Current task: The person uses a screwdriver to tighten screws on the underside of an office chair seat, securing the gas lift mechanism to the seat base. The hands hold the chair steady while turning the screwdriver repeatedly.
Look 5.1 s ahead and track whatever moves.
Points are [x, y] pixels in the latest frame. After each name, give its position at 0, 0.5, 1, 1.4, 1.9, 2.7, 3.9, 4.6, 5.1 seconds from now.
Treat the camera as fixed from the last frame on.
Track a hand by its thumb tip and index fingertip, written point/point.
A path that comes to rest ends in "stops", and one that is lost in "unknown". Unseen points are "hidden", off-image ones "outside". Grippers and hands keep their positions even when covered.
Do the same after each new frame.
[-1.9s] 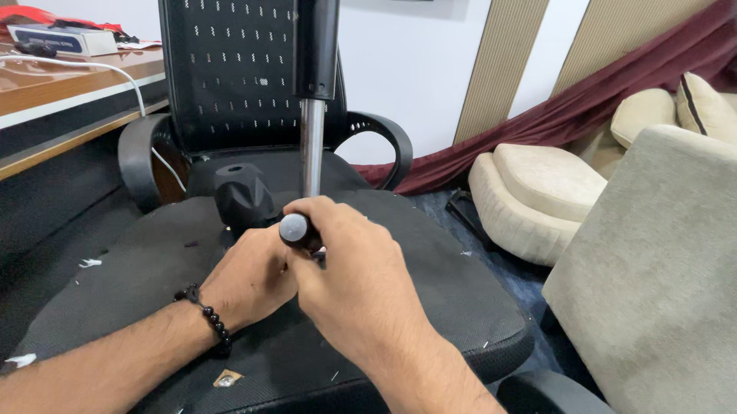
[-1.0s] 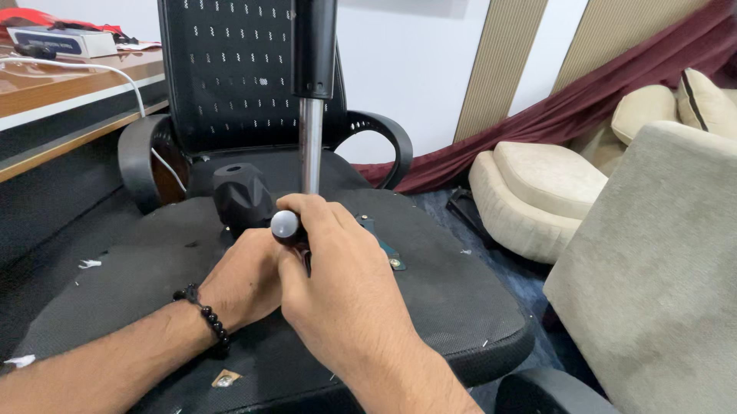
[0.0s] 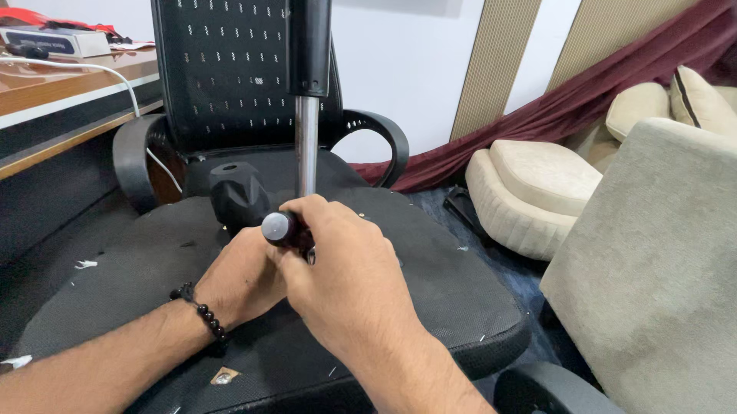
red and black screwdriver with silver cap: [284, 232] [284, 228] [308, 232] [292, 225] [286, 225] [269, 229] [280, 226] [296, 220] [307, 221]
left hand: [308, 263]/[301, 262] [299, 256]/[297, 255] [311, 265]/[320, 239] [310, 261]/[307, 252] [306, 261]/[303, 257] [308, 260]/[311, 251] [300, 250]/[301, 255] [314, 255]/[309, 245] [306, 255]/[296, 262]
right hand: [262, 238]/[283, 207] [284, 249]/[286, 216] [290, 248]/[328, 240] [282, 236]/[296, 215] [269, 228]/[280, 208] [258, 240]/[257, 189] [268, 239]/[279, 207] [254, 219]/[285, 221] [278, 233]/[332, 232]

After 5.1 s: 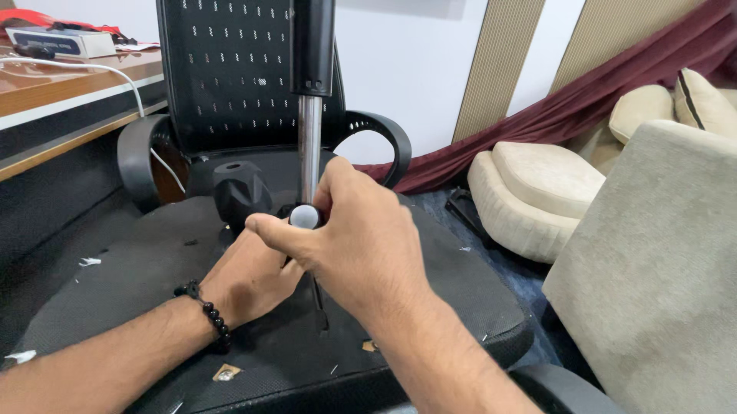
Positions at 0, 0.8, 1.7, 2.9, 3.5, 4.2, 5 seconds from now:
left hand: [304, 254]/[295, 262] [325, 249]/[313, 247] [339, 262]/[325, 239] [329, 246]/[323, 234] [328, 248]/[317, 235] [320, 256]/[313, 251] [332, 255]/[326, 248]
right hand: [276, 232]/[330, 231] [279, 230]/[290, 211] [244, 206]/[284, 239] [293, 247]/[298, 215] [285, 236]/[303, 207] [285, 225]/[325, 222] [282, 244]/[320, 223]

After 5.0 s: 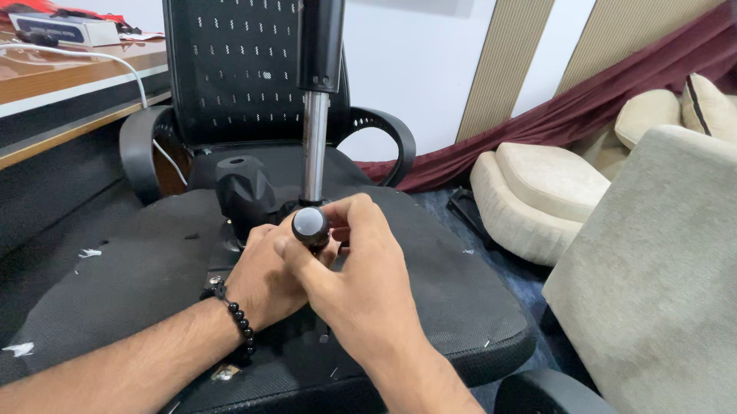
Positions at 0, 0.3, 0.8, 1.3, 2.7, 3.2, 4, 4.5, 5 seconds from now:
red and black screwdriver with silver cap: [311, 229] [311, 227] [314, 232] [311, 220] [308, 227] [310, 225] [296, 225] [305, 228] [313, 227]
left hand: [333, 255]/[328, 248] [331, 262]/[330, 239] [327, 267]/[333, 235] [322, 255]/[324, 235] [325, 255]/[320, 242] [327, 259]/[322, 250] [325, 266]/[321, 255] [325, 258]/[320, 243] [324, 267]/[318, 263]
right hand: [285, 244]/[324, 224] [298, 254]/[299, 193] [289, 236]/[328, 228] [290, 243]/[330, 227] [292, 247]/[336, 242] [266, 221]/[325, 220] [265, 211]/[315, 206] [286, 243]/[289, 217] [273, 207]/[330, 226]

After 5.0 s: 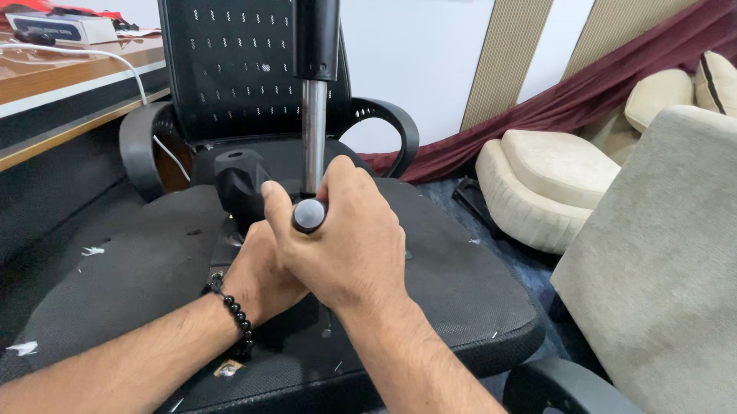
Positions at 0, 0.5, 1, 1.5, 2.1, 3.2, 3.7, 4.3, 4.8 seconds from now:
red and black screwdriver with silver cap: [309, 217] [316, 219] [310, 215] [289, 214] [314, 163] [300, 226] [304, 221] [306, 233] [293, 232]
left hand: [323, 258]/[316, 254] [329, 250]/[317, 231] [326, 242]/[322, 225] [331, 236]/[323, 230] [320, 260]/[288, 207] [277, 254]/[267, 244] [290, 248]/[282, 249] [295, 253]/[294, 246] [281, 248]/[275, 243]
right hand: [265, 197]/[324, 215] [277, 223]/[337, 219] [289, 233]/[321, 223] [278, 229]/[289, 193] [295, 168]/[327, 172] [256, 226]/[310, 247] [273, 217]/[311, 213] [280, 207]/[308, 228] [258, 235]/[310, 242]

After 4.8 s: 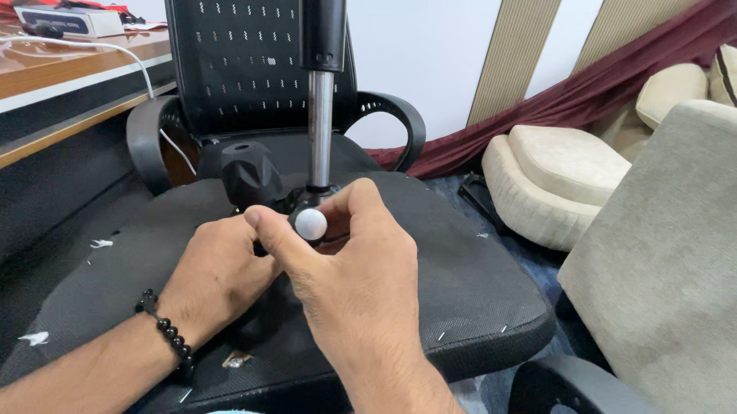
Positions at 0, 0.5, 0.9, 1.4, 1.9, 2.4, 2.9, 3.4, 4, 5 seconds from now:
red and black screwdriver with silver cap: [304, 227] [305, 230] [299, 246] [306, 241] [303, 228] [311, 236] [313, 237] [313, 236] [320, 236] [319, 228]
left hand: [292, 243]/[285, 238] [290, 253]/[295, 257] [303, 253]/[301, 237] [299, 249]/[295, 255] [297, 248]/[287, 256] [298, 250]/[298, 255] [294, 247]/[294, 255] [310, 250]/[309, 242] [305, 250]/[310, 242] [304, 246]/[316, 231]
right hand: [269, 228]/[321, 236] [280, 240]/[318, 230] [254, 243]/[300, 232] [275, 246]/[300, 217] [279, 249]/[291, 199] [270, 232]/[295, 210] [279, 238]/[313, 223] [292, 249]/[322, 237] [321, 233]/[346, 242] [315, 237]/[343, 195]

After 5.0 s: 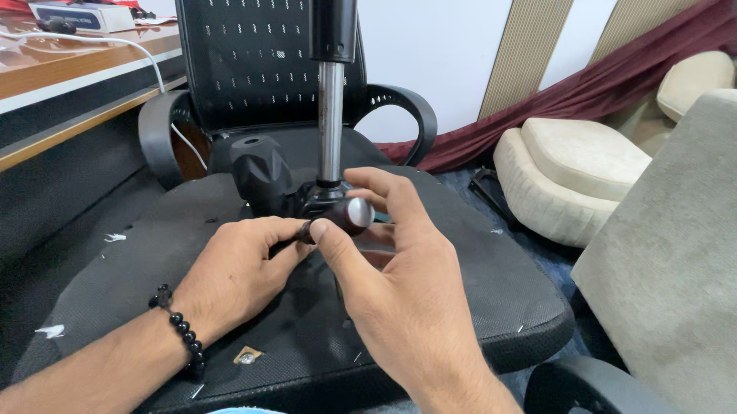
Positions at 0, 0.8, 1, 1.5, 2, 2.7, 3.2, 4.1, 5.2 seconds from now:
red and black screwdriver with silver cap: [328, 223] [329, 230] [327, 229] [329, 228] [327, 229] [330, 228] [329, 232] [324, 236] [306, 220]
left hand: [313, 241]/[324, 226] [314, 247]/[312, 241] [313, 244]/[311, 246] [318, 246]/[310, 250] [319, 246]/[307, 257] [315, 247]/[313, 230] [323, 242]/[316, 239] [308, 254]/[308, 258] [312, 240]/[308, 235]
right hand: [325, 232]/[352, 189] [343, 224]/[377, 232] [322, 202]/[347, 185] [326, 216]/[349, 181] [342, 215]/[379, 233] [356, 222]/[389, 221] [351, 229]/[387, 233] [340, 211]/[337, 207] [329, 199]/[332, 172]

